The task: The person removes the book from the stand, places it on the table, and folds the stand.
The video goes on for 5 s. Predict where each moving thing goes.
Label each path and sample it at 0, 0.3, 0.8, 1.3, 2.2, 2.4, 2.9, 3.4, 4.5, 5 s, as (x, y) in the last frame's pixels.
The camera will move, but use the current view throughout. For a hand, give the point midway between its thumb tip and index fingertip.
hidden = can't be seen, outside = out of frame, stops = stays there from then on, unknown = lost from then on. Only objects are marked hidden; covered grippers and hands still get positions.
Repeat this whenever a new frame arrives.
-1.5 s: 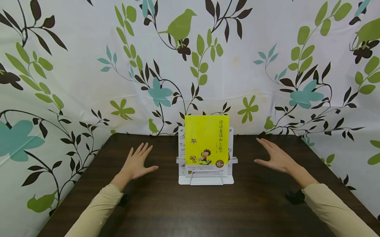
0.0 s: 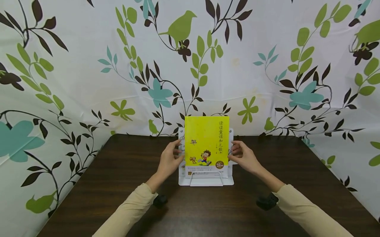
yellow children's book: (207, 147) (207, 147) (207, 146) (207, 147) (207, 147) (207, 146) (205, 139) (208, 129) (232, 148) (243, 164)
left hand: (180, 149) (181, 150) (183, 151) (184, 151) (184, 151) (184, 150) (183, 142) (184, 133) (209, 151) (221, 166)
right hand: (229, 150) (229, 150) (227, 150) (227, 151) (226, 150) (226, 149) (225, 140) (229, 131) (254, 145) (265, 162)

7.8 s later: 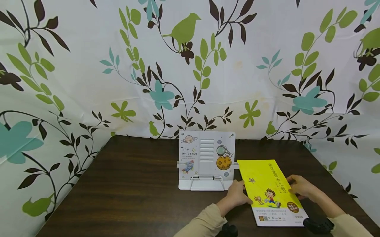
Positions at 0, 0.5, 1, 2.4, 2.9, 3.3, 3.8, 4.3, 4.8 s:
left hand: (253, 197) (251, 198) (249, 195) (178, 150) (178, 151) (177, 156) (178, 166) (181, 173) (176, 149)

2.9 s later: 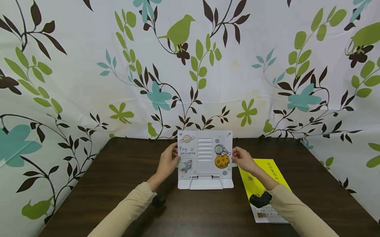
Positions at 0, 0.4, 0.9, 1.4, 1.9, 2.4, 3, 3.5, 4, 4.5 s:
white folding book stand: (205, 159) (205, 162) (204, 164) (203, 166) (203, 166) (204, 166) stops
left hand: (176, 151) (175, 156) (177, 166) (180, 172) (173, 148) (179, 152) (179, 154) (180, 157) (182, 166) (188, 171)
right hand: (231, 158) (230, 156) (227, 153) (225, 149) (226, 161) (216, 183) (213, 181) (214, 180) (214, 178) (215, 175)

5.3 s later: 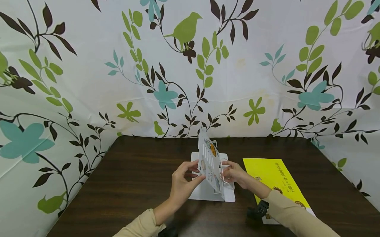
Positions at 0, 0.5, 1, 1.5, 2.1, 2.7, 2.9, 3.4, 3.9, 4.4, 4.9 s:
white folding book stand: (210, 169) (210, 168) (210, 169) (210, 169) (209, 168) (213, 169) (215, 169) (218, 170) stops
left hand: (201, 171) (199, 171) (187, 174) (191, 179) stops
right hand: (221, 171) (222, 170) (217, 171) (210, 177) (210, 179) (214, 178) (217, 178) (222, 178) stops

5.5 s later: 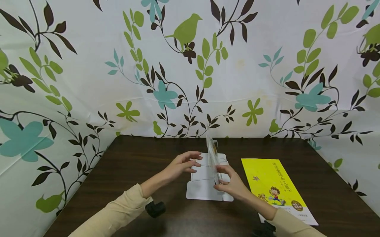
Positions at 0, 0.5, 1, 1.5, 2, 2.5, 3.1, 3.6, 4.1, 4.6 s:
white folding book stand: (212, 169) (210, 168) (205, 169) (201, 171) (199, 174) stops
left hand: (197, 158) (203, 160) (194, 164) (178, 174) (171, 187) stops
right hand: (213, 178) (210, 178) (209, 180) (211, 187) (211, 194) (211, 195) (220, 182) (224, 184) stops

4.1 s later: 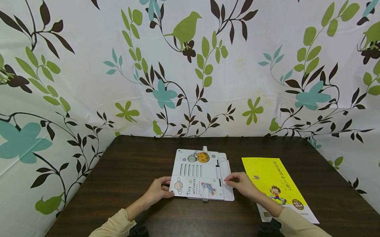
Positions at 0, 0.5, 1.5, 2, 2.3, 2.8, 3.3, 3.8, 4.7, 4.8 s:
right hand: (224, 184) (223, 185) (216, 184) (205, 197) (204, 199) (204, 199) (204, 198) (204, 197) (206, 174) (208, 167)

